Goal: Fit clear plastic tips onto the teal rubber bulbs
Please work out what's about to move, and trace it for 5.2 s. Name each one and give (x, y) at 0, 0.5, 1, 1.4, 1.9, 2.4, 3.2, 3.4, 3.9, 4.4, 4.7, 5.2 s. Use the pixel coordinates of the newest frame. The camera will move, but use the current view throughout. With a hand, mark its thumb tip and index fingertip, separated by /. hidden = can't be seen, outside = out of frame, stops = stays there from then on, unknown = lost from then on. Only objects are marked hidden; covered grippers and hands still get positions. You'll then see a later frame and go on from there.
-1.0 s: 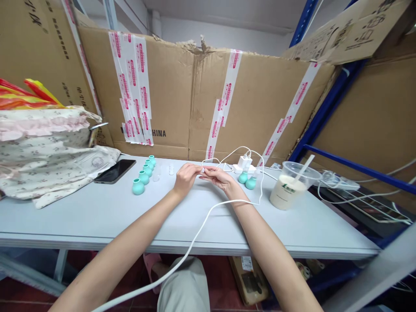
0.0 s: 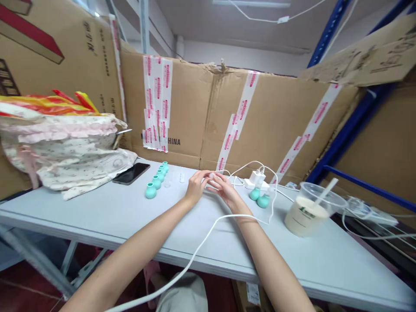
small translucent plastic tip: (209, 177) (210, 177) (221, 187) (220, 190) (218, 191) (218, 191) (218, 191) (218, 191) (218, 191) hidden hidden hidden
clear plastic nozzle cone: hidden hidden hidden hidden hidden (181, 162) (166, 153) (166, 153) (167, 152) (208, 177) (211, 182) (212, 184)
left hand: (210, 178)/(212, 173) (211, 180)/(215, 178) (203, 172)/(205, 172) (168, 158)/(171, 153) (155, 158)/(159, 153) (184, 159)/(185, 158) (168, 151)/(169, 150) (168, 151)/(169, 150) (168, 150)/(169, 150) (210, 174)/(212, 171) (214, 179)/(216, 180) (215, 180)/(218, 181)
right hand: (214, 176)/(212, 173) (214, 179)/(214, 176) (218, 189)/(217, 184) (217, 191)/(219, 184) (166, 183)/(166, 178) (187, 157)/(186, 159) (181, 177)/(178, 178) (179, 176)/(178, 177) (176, 174)/(177, 173) (213, 171)/(212, 171) (216, 179)/(215, 178) (216, 181)/(213, 182)

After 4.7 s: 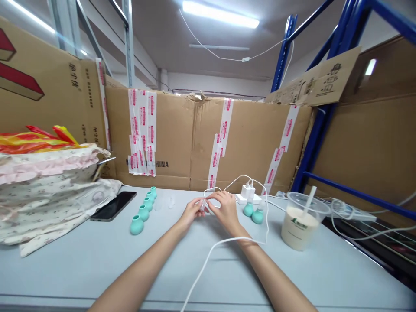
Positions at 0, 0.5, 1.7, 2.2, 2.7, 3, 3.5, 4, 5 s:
small translucent plastic tip: hidden hidden (213, 210) (211, 201) (211, 200) (210, 199) (208, 205) (208, 207) (212, 213)
clear plastic nozzle cone: (203, 205) (204, 206) (203, 200) (203, 202) (206, 202) (206, 202) (205, 206) (205, 207) (209, 214)
left hand: (205, 200)/(208, 200) (207, 202)/(210, 202) (203, 198)/(208, 198) (203, 198)/(209, 197) (205, 201)/(205, 200) (207, 203)/(205, 199) (206, 206)/(207, 209) (205, 211)/(207, 212) (208, 214)/(211, 206)
right hand: (208, 200)/(207, 199) (208, 202)/(205, 203) (214, 213)/(212, 209) (211, 203)/(210, 199) (210, 202)/(211, 199) (211, 202)/(210, 197) (209, 205)/(210, 204) (208, 208)/(212, 212) (207, 213)/(204, 208)

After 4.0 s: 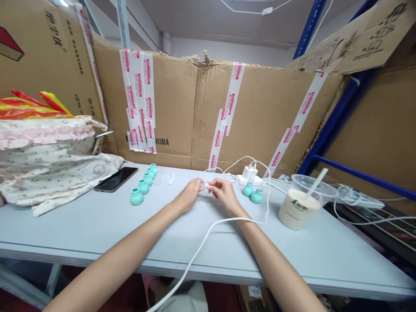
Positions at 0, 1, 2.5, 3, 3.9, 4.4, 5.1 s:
teal rubber bulb: (136, 198) (136, 198) (205, 188) (206, 191) (200, 189) (203, 192) (211, 181)
small translucent plastic tip: (207, 185) (210, 191) (214, 190) (212, 193) (214, 188) (214, 191) hidden
clear plastic nozzle cone: (203, 185) (207, 192) (210, 189) (209, 193) (210, 189) (211, 192) (217, 172)
left hand: (203, 189)/(204, 190) (205, 192)/(210, 185) (209, 192)/(208, 190) (210, 198)/(206, 193) (208, 197)/(205, 188) (209, 196)/(205, 194) (207, 179)/(212, 174)
right hand: (206, 186)/(210, 190) (204, 190)/(202, 186) (211, 189)/(209, 187) (209, 192)/(207, 191) (211, 190)/(209, 189) (211, 193)/(208, 191) (207, 185)/(208, 177)

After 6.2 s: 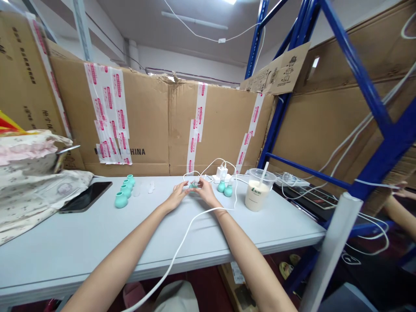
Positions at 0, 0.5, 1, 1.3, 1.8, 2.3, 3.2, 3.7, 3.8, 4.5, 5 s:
teal rubber bulb: (193, 185) (189, 191) (213, 188) stops
clear plastic nozzle cone: (196, 179) (193, 183) hidden hidden hidden (214, 180) stops
small translucent plastic tip: hidden hidden hidden hidden hidden hidden (131, 177) (125, 173) (124, 173) (164, 184) (181, 182)
left hand: (190, 189)/(188, 181) (192, 198)/(191, 186) (190, 193)/(186, 180) (190, 193)/(187, 182) (183, 186)/(183, 179) (117, 178)/(126, 175) (135, 175)/(134, 173) (125, 174)/(127, 167) (124, 173)/(125, 166) (165, 186)/(166, 184) (182, 185)/(181, 183)
right hand: (190, 188)/(194, 183) (195, 178)/(192, 176) (214, 177)/(215, 174) (215, 176)/(217, 171) (210, 177)/(209, 168) (153, 192)/(149, 184) (135, 174)/(134, 174) (143, 184)/(145, 182) (143, 183)/(145, 182) (166, 185)/(168, 183) (183, 180)/(182, 179)

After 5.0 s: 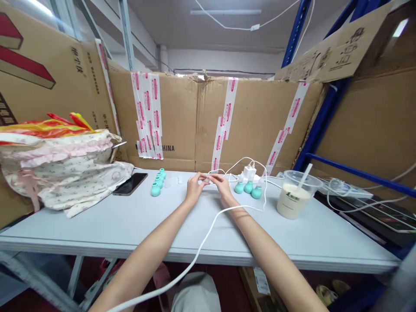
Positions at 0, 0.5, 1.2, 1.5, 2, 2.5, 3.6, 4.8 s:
small translucent plastic tip: (207, 178) (206, 178) (207, 181) (211, 182) (207, 179) (214, 183) (213, 189) hidden
clear plastic nozzle cone: hidden hidden hidden hidden hidden hidden (164, 162) (203, 180)
left hand: (208, 181)/(207, 178) (206, 179)/(205, 178) (206, 180)/(209, 179) (209, 182)/(212, 182) (207, 179)/(209, 178) (204, 179)/(206, 173) (164, 163)/(162, 160) (205, 182)/(206, 177)
right hand: (209, 176)/(209, 175) (208, 176)/(209, 177) (211, 179)/(206, 178) (213, 182)/(210, 181) (211, 178)/(208, 177) (211, 182)/(214, 181) (176, 179)/(175, 179) (208, 178)/(205, 176)

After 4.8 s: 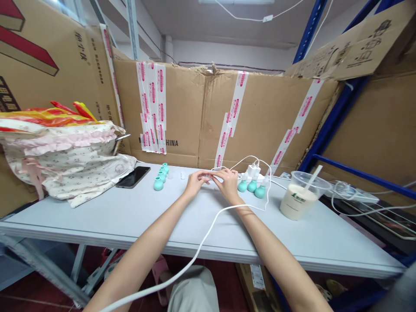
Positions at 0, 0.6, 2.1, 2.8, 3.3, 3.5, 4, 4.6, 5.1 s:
small translucent plastic tip: hidden hidden (214, 185) (206, 175) (207, 174) (206, 175) (215, 172) (214, 175) (214, 179)
clear plastic nozzle cone: (207, 178) (208, 177) (196, 165) (199, 173) (204, 175) (204, 176) (209, 174) (210, 178) (210, 180)
left hand: (209, 179)/(211, 175) (211, 177)/(214, 173) (195, 165)/(196, 162) (206, 175)/(201, 167) (207, 172)/(207, 172) (206, 172)/(208, 174) (208, 174)/(210, 175) (212, 180)/(211, 180) (212, 182)/(211, 184)
right hand: (212, 175)/(209, 173) (214, 174)/(211, 175) (216, 189)/(213, 186) (209, 183)/(204, 172) (209, 180)/(206, 171) (209, 181)/(206, 170) (216, 173)/(215, 171) (214, 175)/(214, 173) (213, 178)/(213, 179)

